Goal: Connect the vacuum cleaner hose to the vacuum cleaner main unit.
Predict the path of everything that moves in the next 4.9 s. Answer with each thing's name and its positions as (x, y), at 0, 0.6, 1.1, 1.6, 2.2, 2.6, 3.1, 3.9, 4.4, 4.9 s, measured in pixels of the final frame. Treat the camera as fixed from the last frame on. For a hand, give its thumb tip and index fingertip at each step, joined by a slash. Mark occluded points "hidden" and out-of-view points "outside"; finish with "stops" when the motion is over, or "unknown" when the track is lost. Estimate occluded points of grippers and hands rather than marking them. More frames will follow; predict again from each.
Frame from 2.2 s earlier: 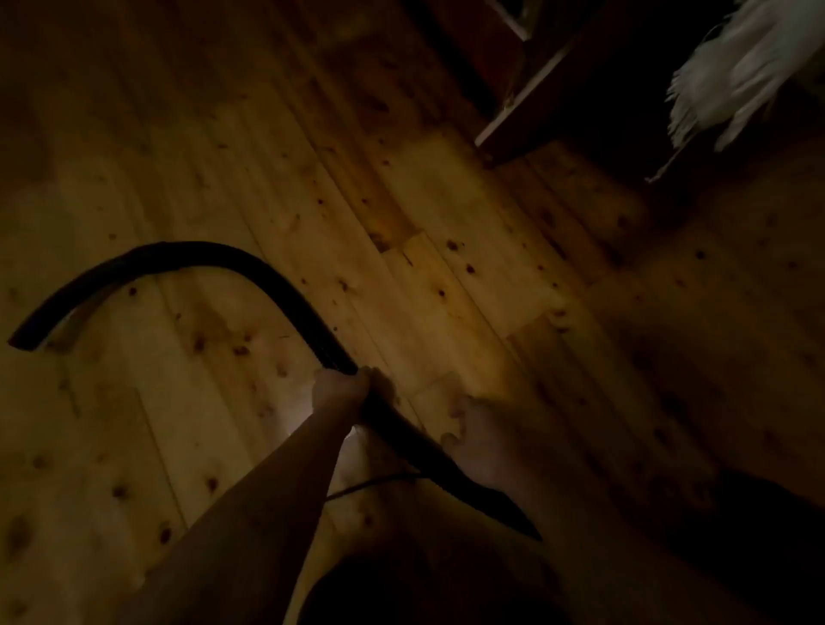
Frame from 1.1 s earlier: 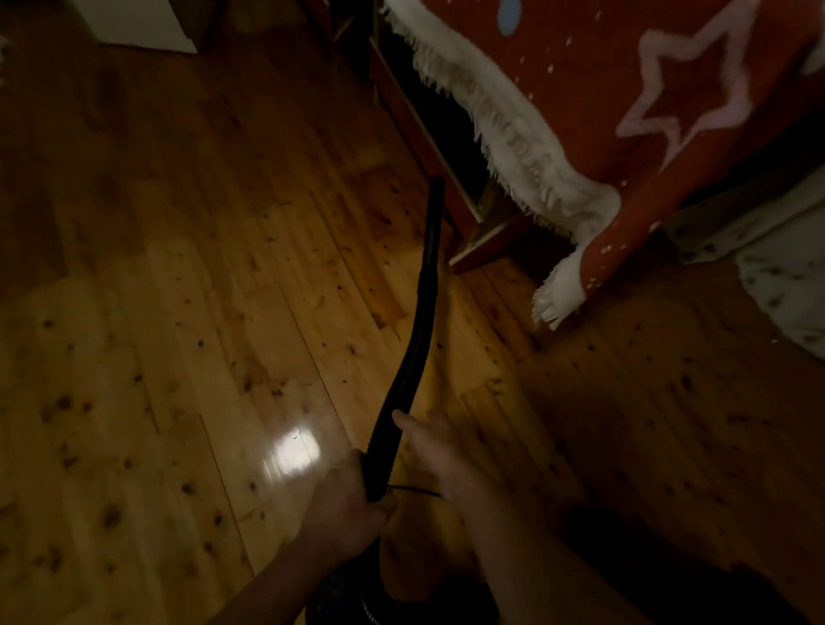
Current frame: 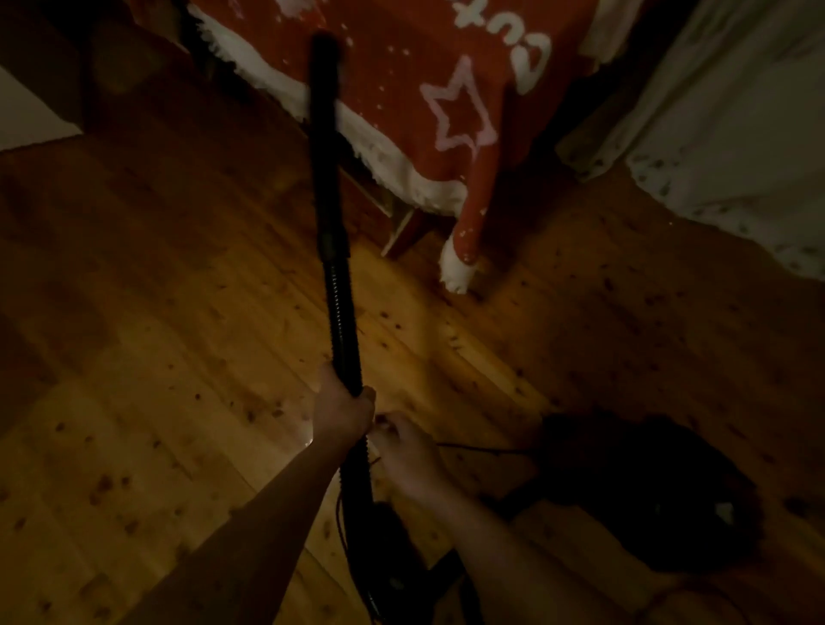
black ribbed vacuum hose: (343, 335) (647, 367) (724, 406) (744, 442) (741, 438) (761, 443) (785, 451) (708, 429) (727, 421) (824, 336)
black and red canister vacuum cleaner: (664, 496) (664, 496) (664, 496) (660, 493) (644, 487) (656, 492) (663, 493) (636, 484) (653, 486) (736, 434)
left hand: (367, 388)/(345, 371) (648, 404)/(600, 398) (734, 438)/(698, 431) (746, 459)/(725, 446) (759, 481)/(712, 440) (766, 484)/(728, 459) (799, 495)/(756, 440) (710, 463)/(689, 416) (749, 466)/(694, 406) outside/(809, 338)
right hand: (369, 421)/(369, 421) (674, 423)/(658, 418) (814, 556)/(815, 604) (771, 524)/(776, 513) (755, 537)/(762, 542) (781, 552)/(776, 536) (770, 529)/(770, 518) (747, 515)/(735, 514) (744, 493)/(741, 510) outside

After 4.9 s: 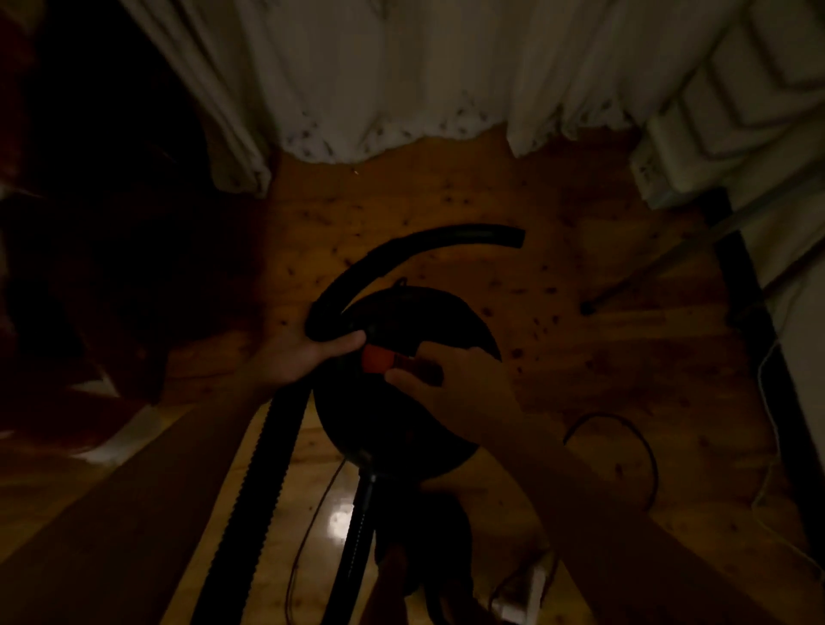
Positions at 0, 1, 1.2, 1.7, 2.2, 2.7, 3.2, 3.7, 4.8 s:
black ribbed vacuum hose: (330, 305) hidden hidden hidden hidden hidden hidden outside outside
black and red canister vacuum cleaner: (405, 383) hidden hidden hidden hidden hidden hidden hidden outside

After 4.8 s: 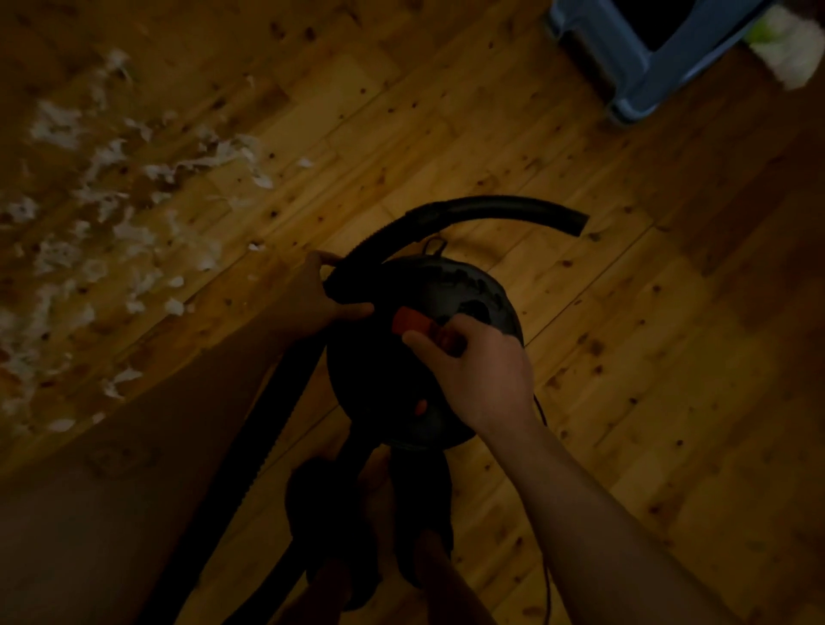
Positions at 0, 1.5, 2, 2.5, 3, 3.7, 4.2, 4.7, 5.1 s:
black ribbed vacuum hose: (361, 262) (543, 255) (528, 229) (407, 186) (479, 296) (465, 351) (463, 328) (450, 294) (474, 208)
black and red canister vacuum cleaner: (423, 350) (520, 424) (524, 413) (528, 441) (540, 443) (516, 437) (499, 421) (514, 420) (561, 431)
left hand: (371, 307)/(348, 263) (522, 279)/(520, 227) (530, 263)/(500, 205) (358, 218)/(324, 187) (479, 337)/(422, 320) (458, 418)/(428, 352) (471, 407)/(468, 289) (443, 302)/(417, 290) (438, 222)/(447, 184)
right hand: (410, 330)/(450, 360) (556, 374)/(521, 410) (545, 384)/(553, 404) (558, 440)/(577, 448) (568, 460)/(562, 457) (506, 421)/(518, 460) (471, 393)/(475, 413) (494, 383)/(488, 410) (573, 401)/(567, 413)

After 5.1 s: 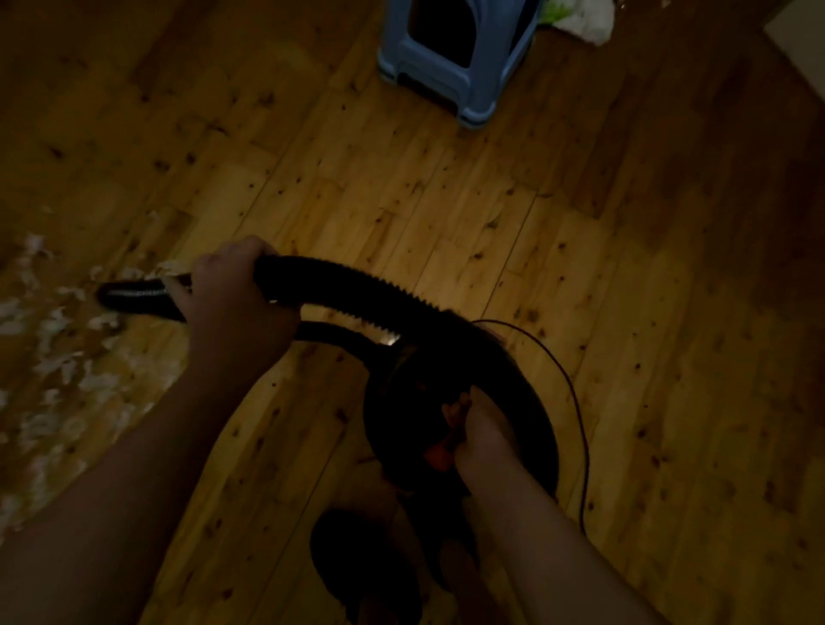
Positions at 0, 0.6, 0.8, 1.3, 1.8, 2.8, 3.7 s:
black ribbed vacuum hose: (309, 280) (132, 280) (204, 332) (263, 339) (286, 334) (383, 270) (364, 266)
black and red canister vacuum cleaner: (445, 412) (482, 402) (472, 404) (461, 407) (444, 412) (492, 396) (481, 396)
left hand: (289, 299)/(277, 274) (116, 307)/(101, 254) (210, 343)/(235, 310) (320, 430)/(335, 380) (364, 415)/(343, 408) (457, 370)/(424, 359) (446, 362)/(415, 347)
right hand: (467, 382)/(458, 394) (525, 386)/(511, 390) (494, 374)/(501, 384) (260, 444)/(279, 421) (426, 393)/(453, 382) (497, 370)/(539, 362) (454, 457)/(492, 347)

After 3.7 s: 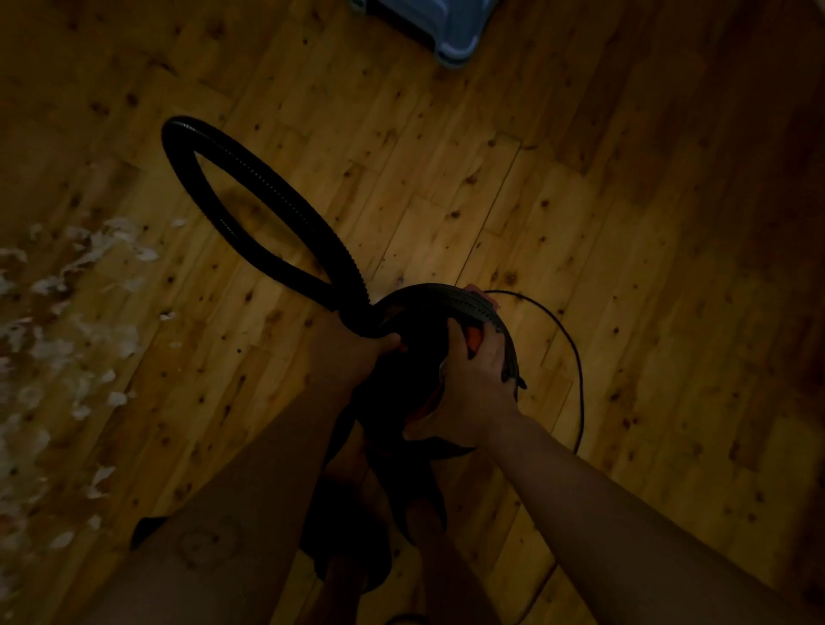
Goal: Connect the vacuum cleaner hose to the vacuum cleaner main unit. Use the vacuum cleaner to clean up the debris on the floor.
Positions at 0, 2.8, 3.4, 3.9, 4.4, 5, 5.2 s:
black ribbed vacuum hose: (307, 225) outside (112, 353) (244, 291) (276, 290) (291, 282) (288, 281)
black and red canister vacuum cleaner: (432, 369) (278, 441) stops
left hand: (400, 332)/(368, 315) outside outside (91, 535)/(100, 512) (101, 493)/(104, 474) (106, 485)/(111, 468) (116, 477)/(121, 459)
right hand: (405, 431)/(451, 315) outside (140, 618)/(183, 563) (220, 440)/(239, 415) (216, 415)/(241, 395) (213, 400)/(243, 385) (212, 393)/(244, 378)

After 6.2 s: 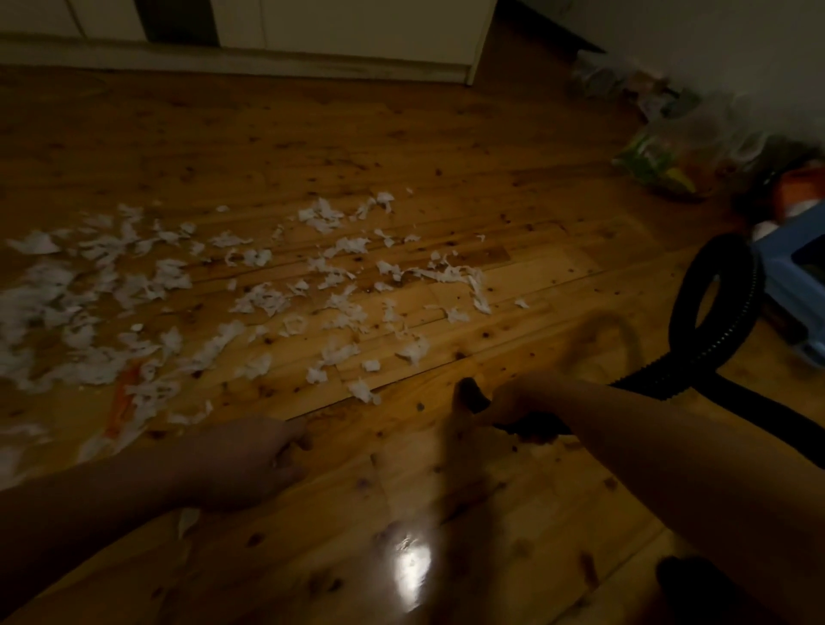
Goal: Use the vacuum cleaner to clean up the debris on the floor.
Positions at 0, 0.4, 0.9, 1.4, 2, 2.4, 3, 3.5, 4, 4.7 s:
black ribbed vacuum hose: (706, 348) (692, 364) (670, 388) (650, 391) (584, 425) (561, 437) (510, 474) (471, 468) (439, 455) (474, 463)
left hand: (313, 462)/(319, 444) (315, 451)/(313, 430) (300, 479)/(294, 437) (234, 504)/(240, 477) (162, 537)/(155, 501) (107, 576)/(97, 531) outside/(51, 580) outside outside (35, 597)/(36, 521)
right hand: (472, 431)/(512, 433) (470, 453)/(480, 432) (443, 471)/(442, 452) (405, 481)/(406, 458) (297, 570)/(306, 526) (270, 602)/(286, 554) outside outside outside (238, 622)/(227, 567)

